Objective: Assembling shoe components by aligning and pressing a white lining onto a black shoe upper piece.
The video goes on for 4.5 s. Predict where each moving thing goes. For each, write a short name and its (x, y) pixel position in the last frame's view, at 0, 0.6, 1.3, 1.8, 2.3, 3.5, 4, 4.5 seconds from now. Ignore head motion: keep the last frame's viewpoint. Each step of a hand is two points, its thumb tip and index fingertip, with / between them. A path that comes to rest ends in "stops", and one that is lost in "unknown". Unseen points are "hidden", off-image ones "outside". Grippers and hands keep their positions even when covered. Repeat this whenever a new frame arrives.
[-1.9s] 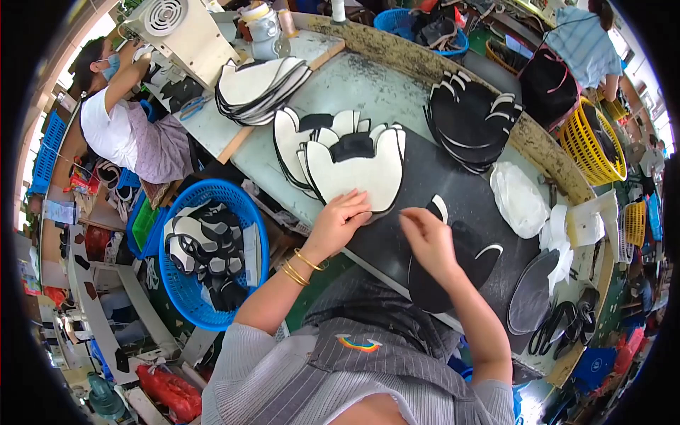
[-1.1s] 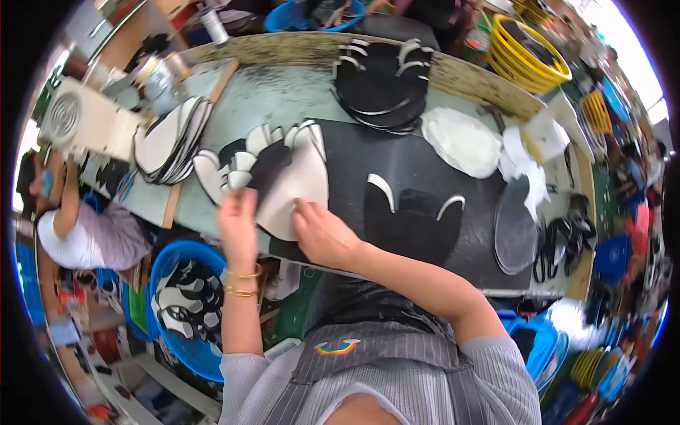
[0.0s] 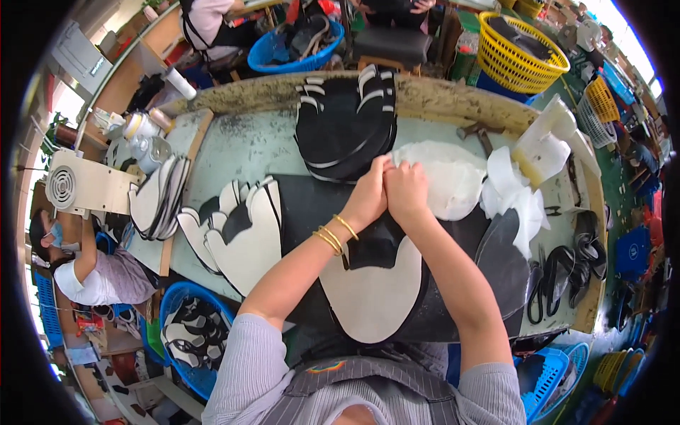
thin translucent white toe lining: (409, 165) (461, 173) (424, 312) (364, 314) (369, 337) (346, 370) (353, 377) (322, 397)
left hand: (388, 177)/(387, 161) (417, 181)/(406, 160) (401, 292)/(405, 285) (377, 298)/(385, 286) (379, 305)/(384, 290) (375, 368)/(360, 366) (375, 368)/(362, 363) (346, 369)/(335, 366)
right hand: (393, 179)/(395, 178) (505, 166)/(499, 164) (480, 261)/(477, 256) (390, 306)/(383, 293) (418, 298)/(423, 292) (392, 361)/(390, 354) (377, 359)/(376, 348) (439, 380)/(459, 357)

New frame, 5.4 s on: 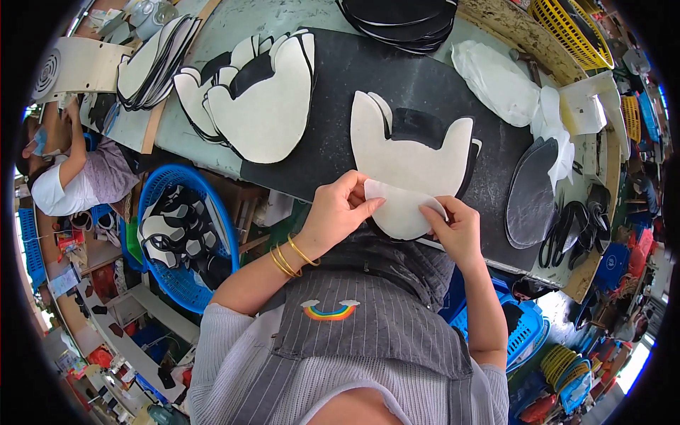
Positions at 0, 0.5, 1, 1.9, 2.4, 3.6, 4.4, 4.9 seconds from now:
thin translucent white toe lining: (404, 209) (422, 217) (422, 217) (422, 217) hidden hidden hidden hidden
white half-moon toe stiffener: hidden hidden (557, 165) (584, 177) (403, 204) (386, 199) stops
black adhesive fabric lining: (530, 197) (530, 197) (530, 197) (530, 197) (530, 197) (524, 216) (494, 205) (454, 173)
left hand: (382, 202)/(374, 188) (404, 268)/(418, 213) (478, 208)/(484, 175) (561, 179)/(570, 127) (378, 191)/(377, 176) (453, 265)/(447, 243) (485, 226)/(491, 215) (448, 183)/(458, 178)
right hand: (424, 209)/(425, 207) (458, 192)/(471, 192) (514, 189)/(541, 179) (602, 167)/(603, 168) (430, 201)/(434, 187) (501, 249)/(506, 245) (500, 220)/(503, 207) (466, 194)/(464, 178)

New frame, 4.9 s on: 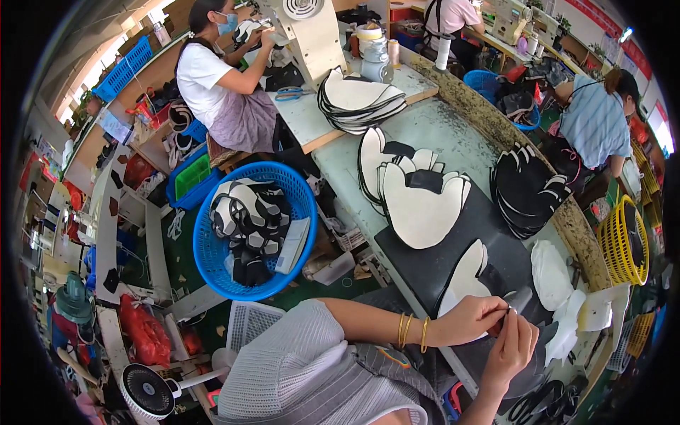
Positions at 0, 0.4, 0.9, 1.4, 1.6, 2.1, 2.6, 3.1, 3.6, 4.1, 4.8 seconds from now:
black adhesive fabric lining: (514, 304) (508, 302) (501, 312) (480, 342) (515, 337) (472, 339) (472, 306) (471, 315) (474, 307) (478, 314) (478, 314)
large clear backing film: hidden hidden (529, 337) (445, 412) hidden hidden hidden hidden hidden hidden hidden
left hand: (503, 312)/(508, 313) (503, 320)/(504, 320) (503, 349)/(495, 340) (487, 305)/(480, 314) (491, 357)/(494, 345) (455, 302)/(468, 325) (462, 276)/(456, 270) (466, 286)/(479, 263) (447, 343)/(461, 331) (470, 276)/(478, 263) (462, 292)/(483, 270)
right hand: (508, 323)/(514, 311) (518, 327)/(524, 320) (539, 336)/(534, 337) outside (468, 411)/(465, 397) (501, 347)/(489, 325) (484, 323)/(488, 318) (487, 320)/(490, 324) (502, 318)/(506, 316) (454, 311)/(460, 284) (413, 379)/(426, 345)

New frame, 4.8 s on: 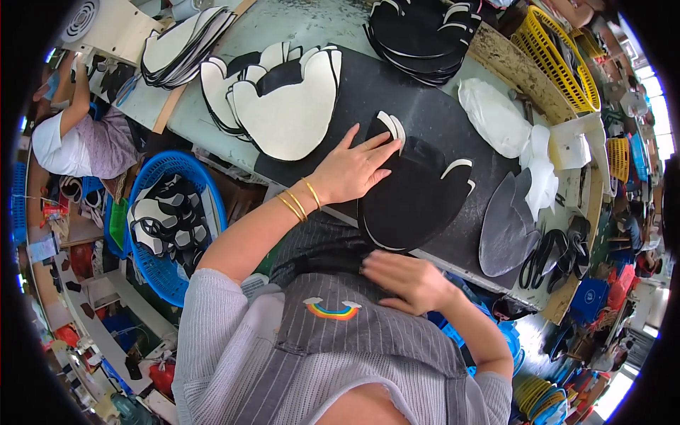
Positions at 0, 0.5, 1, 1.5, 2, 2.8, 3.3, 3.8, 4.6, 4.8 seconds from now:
cream shoe upper with black tongue tab: (287, 117) (287, 117) (283, 108) (194, 34) (392, 200) stops
black adhesive fabric lining: (409, 202) (437, 122) (418, 38) stops
thin translucent white toe lining: hidden hidden hidden hidden hidden (461, 106) (505, 134) (578, 181) (516, 171) (486, 172)
left hand: (387, 177)/(399, 141) (371, 162)/(364, 117) (287, 124)/(287, 125) (155, 36)/outside (453, 167)/(446, 156) (463, 111)/(458, 94) (450, 104)/(454, 94) (507, 145)/(520, 124) (504, 158)/(506, 151) (472, 208)/(490, 214)
right hand: (385, 299)/(375, 258) (479, 162)/(465, 118) (331, 125)/(327, 112) (295, 138)/(301, 108) (497, 126)/(498, 126) (466, 121)/(467, 122) (538, 146)/(537, 146) (597, 185)/(594, 175) (537, 147)/(527, 152) (526, 126)/(515, 136)

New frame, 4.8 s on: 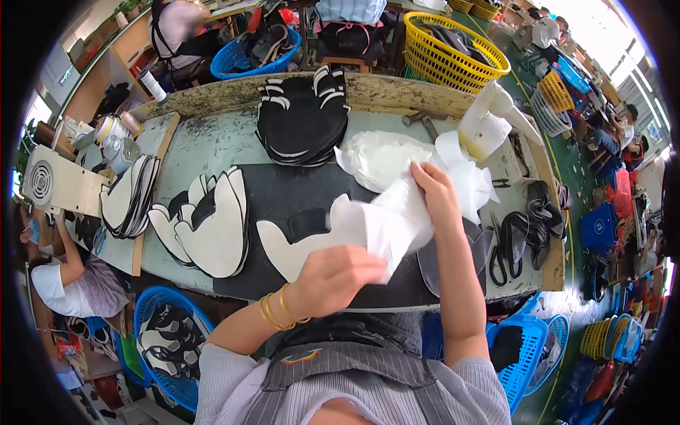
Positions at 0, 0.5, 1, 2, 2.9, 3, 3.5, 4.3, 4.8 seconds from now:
thin translucent white toe lining: (382, 228) (321, 238) (336, 227) (275, 228) (344, 280) (324, 295) (323, 317) (319, 299) (332, 309)
thin translucent white toe lining: hidden hidden (381, 248) (366, 191) (392, 213) stops
left hand: (369, 270)/(382, 271) (292, 250)/(288, 241) (336, 227)/(341, 207) (245, 242)/(251, 244) (341, 284)/(328, 256) (358, 288)/(346, 260) (343, 279)/(351, 270) (347, 285)/(354, 273) (343, 303)/(337, 295)
right hand: (417, 158)/(411, 174) (416, 136)/(430, 127) (381, 211)/(377, 208) (377, 173)/(366, 172) (349, 284)/(343, 265) (368, 267)/(365, 241) (359, 280)/(345, 269) (357, 295)/(360, 286) (372, 275)/(362, 266)

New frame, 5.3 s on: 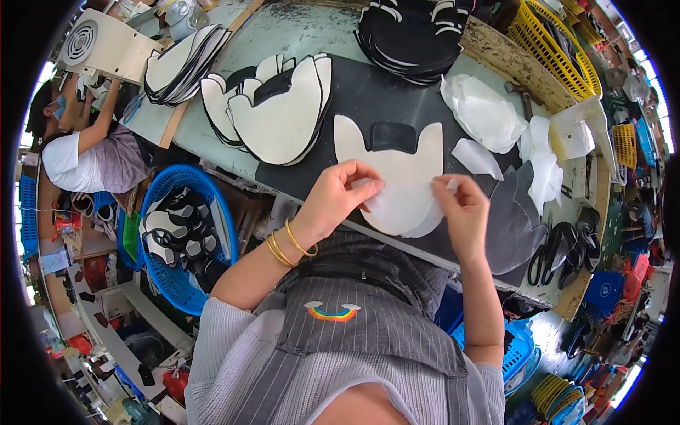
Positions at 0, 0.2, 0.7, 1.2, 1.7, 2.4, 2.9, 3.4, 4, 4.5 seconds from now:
black adhesive fabric lining: (513, 223) (513, 223) (513, 223) (513, 223) (513, 223) (513, 223) (513, 223) (513, 223) (519, 215) (471, 176)
thin translucent white toe lining: (404, 207) (390, 208) (379, 202) (417, 226) (417, 226) (417, 226) hidden hidden hidden hidden
white half-moon toe stiffener: hidden hidden hidden (545, 174) (549, 175) (597, 169) (384, 208) (388, 209) (383, 206) (383, 206)
left hand: (381, 185)/(381, 181) (367, 192)/(363, 186) (387, 254)/(399, 214) (415, 253)/(418, 198) (495, 231)/(508, 207) (538, 193)/(528, 188) (366, 190)/(366, 181) (366, 196)/(374, 183) (488, 265)/(491, 243) (453, 199)/(461, 195)
right hand: (435, 186)/(436, 182) (417, 201)/(420, 195) (415, 205)/(419, 198) (427, 190)/(435, 193) (520, 199)/(530, 191) (579, 212)/(585, 199) (418, 217)/(415, 211) (421, 222)/(420, 214) (495, 239)/(494, 236) (465, 218)/(474, 197)

